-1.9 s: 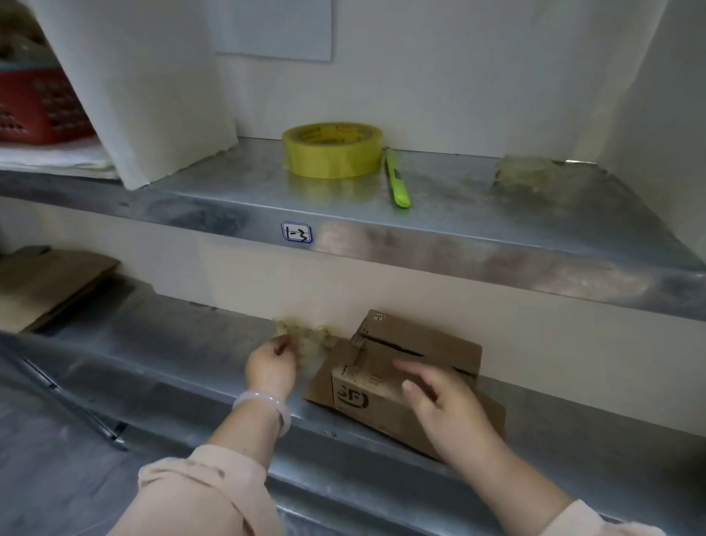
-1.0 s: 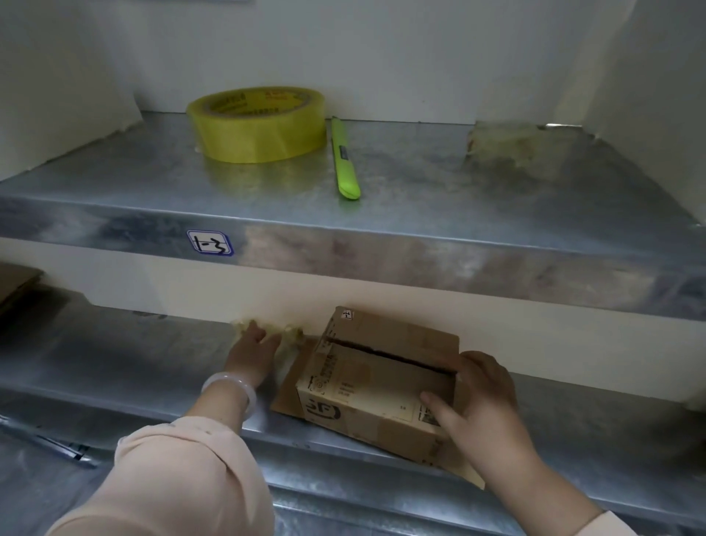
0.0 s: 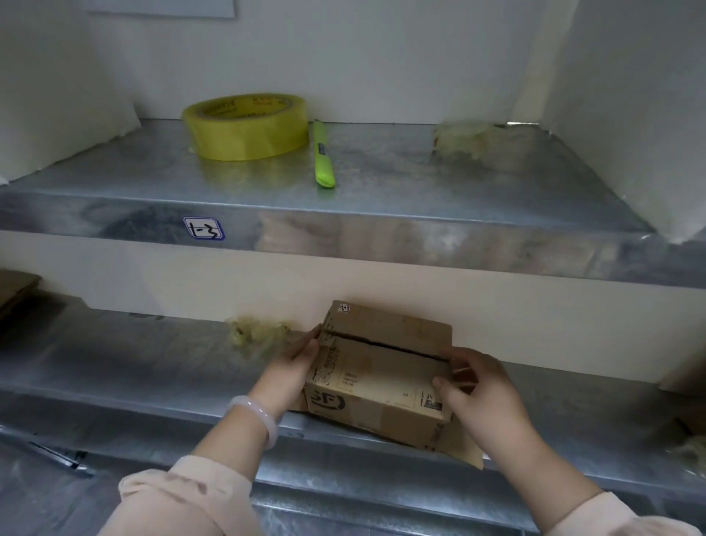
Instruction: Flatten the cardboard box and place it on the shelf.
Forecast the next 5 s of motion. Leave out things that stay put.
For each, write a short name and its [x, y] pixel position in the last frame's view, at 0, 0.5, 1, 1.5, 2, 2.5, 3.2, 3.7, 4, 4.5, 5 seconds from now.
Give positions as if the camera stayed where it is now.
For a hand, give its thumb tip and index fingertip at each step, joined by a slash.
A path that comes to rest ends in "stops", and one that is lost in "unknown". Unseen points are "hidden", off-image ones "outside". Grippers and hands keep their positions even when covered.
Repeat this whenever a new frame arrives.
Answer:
small SF Express cardboard box: [381, 374] [444, 375] [446, 386] [454, 396] [454, 377] [461, 367] [449, 391] [462, 401] [461, 398] [466, 397] [483, 404]
left hand: [317, 338]/[330, 330] [385, 375]/[382, 332] [362, 407]/[397, 391] [416, 429]/[434, 389] [415, 386]/[407, 360] [356, 361]/[339, 309] [376, 328]/[374, 332] [377, 406]/[399, 342] [363, 416]/[391, 362] [378, 369]/[407, 337] [420, 395]/[424, 356]
right hand: [434, 378]/[440, 351] [505, 388]/[512, 348] [553, 416]/[521, 439] [491, 417]/[441, 379] [492, 403]/[501, 380] [576, 392]/[589, 345] [586, 375]/[532, 390] [523, 443]/[536, 356] [543, 438]/[527, 351] [552, 428]/[543, 356] [558, 421]/[556, 371]

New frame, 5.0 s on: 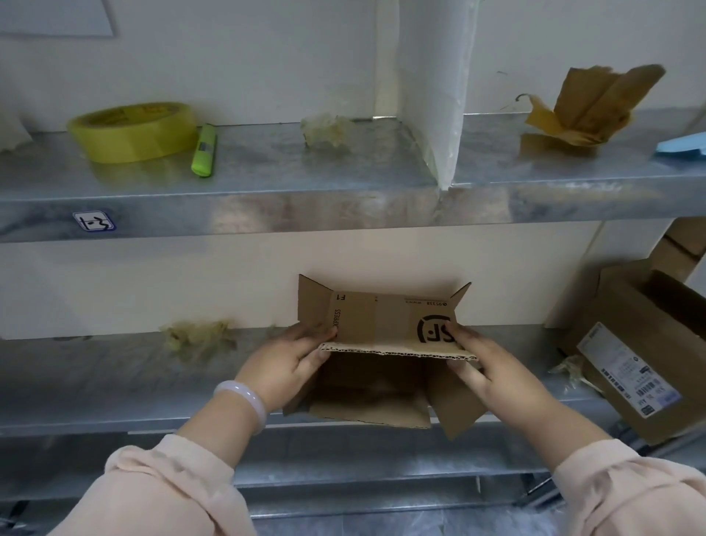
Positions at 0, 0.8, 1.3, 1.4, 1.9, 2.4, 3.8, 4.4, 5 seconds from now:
small SF Express cardboard box: [386, 354] [415, 376] [413, 383] [410, 385] [409, 383] [415, 396] outside outside outside
left hand: [326, 350]/[339, 325] [402, 397]/[401, 364] [415, 411]/[408, 368] [418, 418]/[405, 380] [417, 412]/[406, 359] [361, 404]/[338, 379] outside outside outside
right hand: [447, 357]/[445, 318] [493, 410]/[479, 364] [443, 400]/[444, 380] [442, 403]/[442, 379] [430, 388]/[434, 356] [462, 402]/[482, 372] outside outside outside

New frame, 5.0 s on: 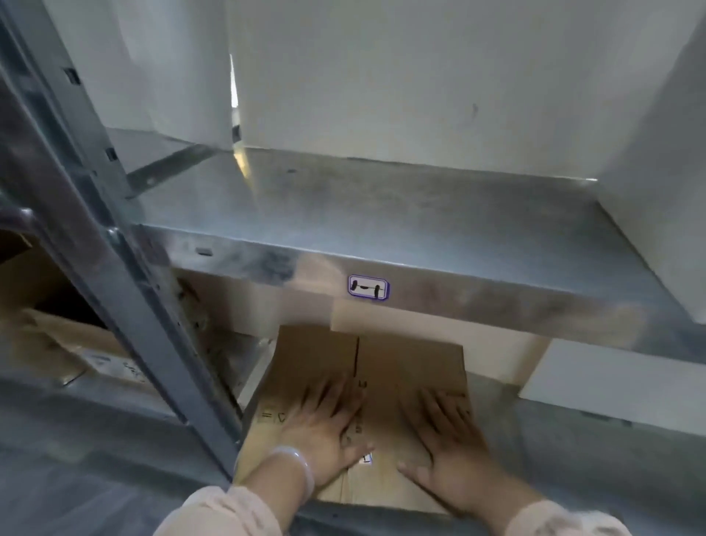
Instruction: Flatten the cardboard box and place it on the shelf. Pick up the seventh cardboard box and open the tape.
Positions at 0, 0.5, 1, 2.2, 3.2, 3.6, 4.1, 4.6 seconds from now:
small SF Express cardboard box: [359, 418] [362, 413] [335, 371] stops
left hand: [376, 438]/[364, 393] [373, 438]/[368, 385] outside/[611, 516] unknown
right hand: [399, 470]/[409, 418] [401, 461]/[412, 415] outside unknown

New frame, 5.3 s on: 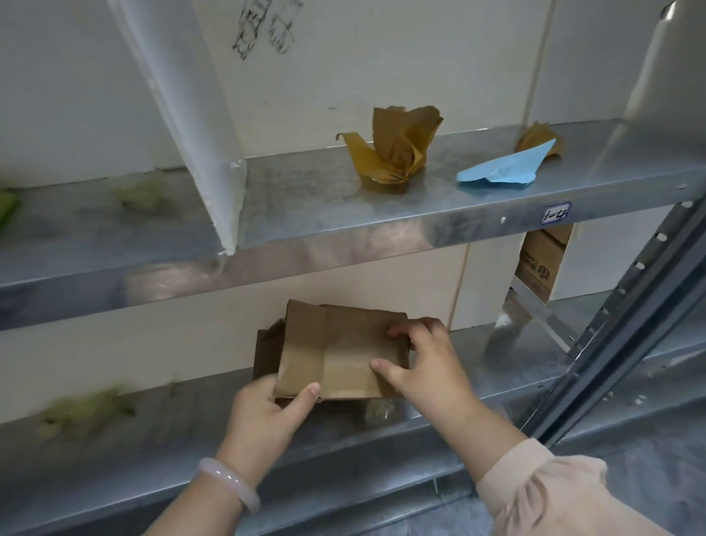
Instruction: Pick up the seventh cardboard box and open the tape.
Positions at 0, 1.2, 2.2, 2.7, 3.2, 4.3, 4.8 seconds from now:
cardboard box with white shipping label: [334, 356] [267, 365] [274, 355] [259, 357] [259, 357] [261, 363] [268, 366]
crumpled clear tape scrap: [378, 410] [348, 362] [378, 315] [242, 352] [67, 404] [75, 405] hidden
left hand: [315, 386]/[315, 387] [199, 379]/[208, 361] [247, 350]/[239, 347] [208, 355]/[190, 312] [70, 405]/[81, 402] [95, 418]/[80, 412] [107, 385]/[96, 377]
right hand: [371, 362]/[388, 333] [363, 363]/[360, 368] [377, 312]/[366, 335] [250, 346]/[253, 319] [77, 395]/[72, 385] [286, 342]/[295, 325] [283, 383]/[293, 363]

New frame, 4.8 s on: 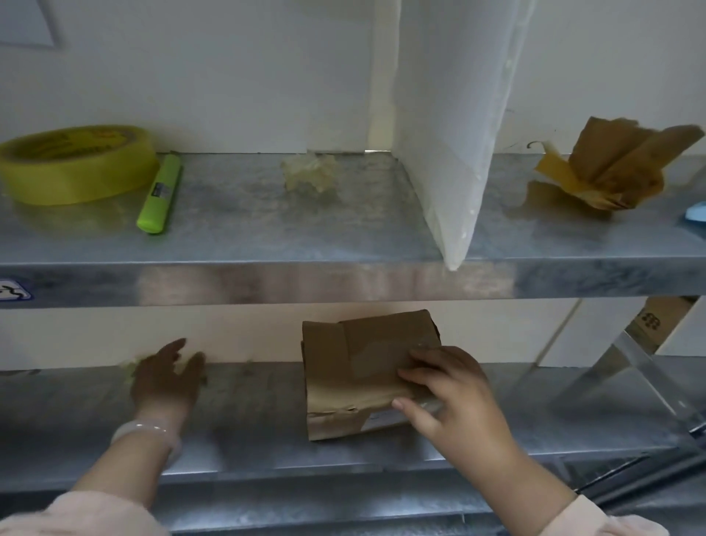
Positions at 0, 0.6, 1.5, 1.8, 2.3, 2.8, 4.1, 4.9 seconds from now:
cardboard box with white shipping label: [370, 374] [375, 375] [376, 383] [377, 384] [384, 388] [380, 387] [362, 385] [406, 356]
left hand: [202, 356]/[191, 345] [347, 381]/[335, 329] [349, 387]/[342, 337] [350, 388]/[346, 337] [358, 394]/[352, 342] [352, 390]/[343, 341] [311, 367]/[310, 332] [364, 357]/[338, 312]
right hand: [394, 399]/[400, 377] [422, 380]/[419, 341] [413, 369]/[436, 365] [419, 368]/[431, 366] [421, 367]/[443, 361] [446, 366]/[455, 355] [431, 373]/[426, 358] [447, 352]/[470, 308]

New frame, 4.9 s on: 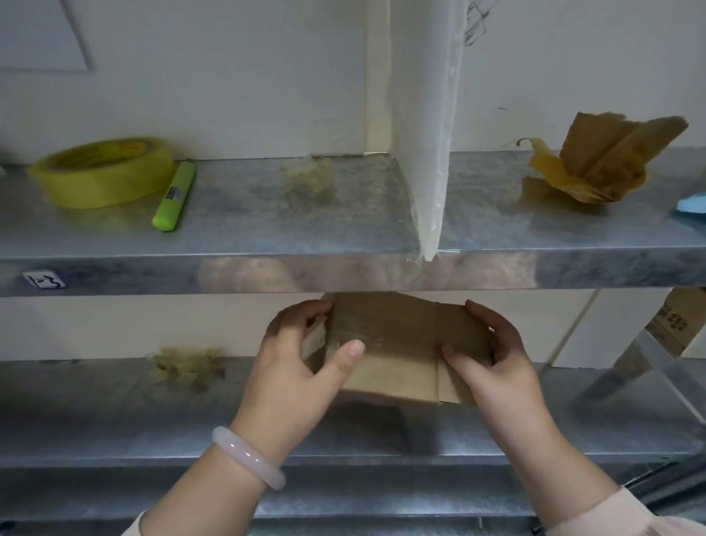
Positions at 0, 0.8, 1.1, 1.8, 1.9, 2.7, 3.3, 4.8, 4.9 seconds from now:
cardboard box with white shipping label: [403, 348] [385, 381] [389, 384] [397, 379] [399, 379] [421, 375] [399, 373] [418, 378] [416, 378]
packing tape strip with brown paper residue: hidden hidden hidden [342, 364] [331, 351] [356, 349] [364, 342] [286, 343] [296, 348]
left hand: [357, 346]/[336, 305] [343, 382]/[344, 382] [328, 372]/[332, 373] [346, 371]/[339, 368] [326, 359]/[323, 364] [345, 340]/[345, 344] [351, 338]/[355, 336] [256, 317]/[259, 317] [278, 308]/[283, 308]
right hand: [445, 345]/[467, 303] [415, 380]/[430, 338] [419, 381]/[436, 336] [426, 376]/[445, 334] [433, 374]/[451, 334] [352, 439]/[369, 313] [365, 406]/[392, 326] [446, 393]/[473, 340] [450, 393]/[467, 340]

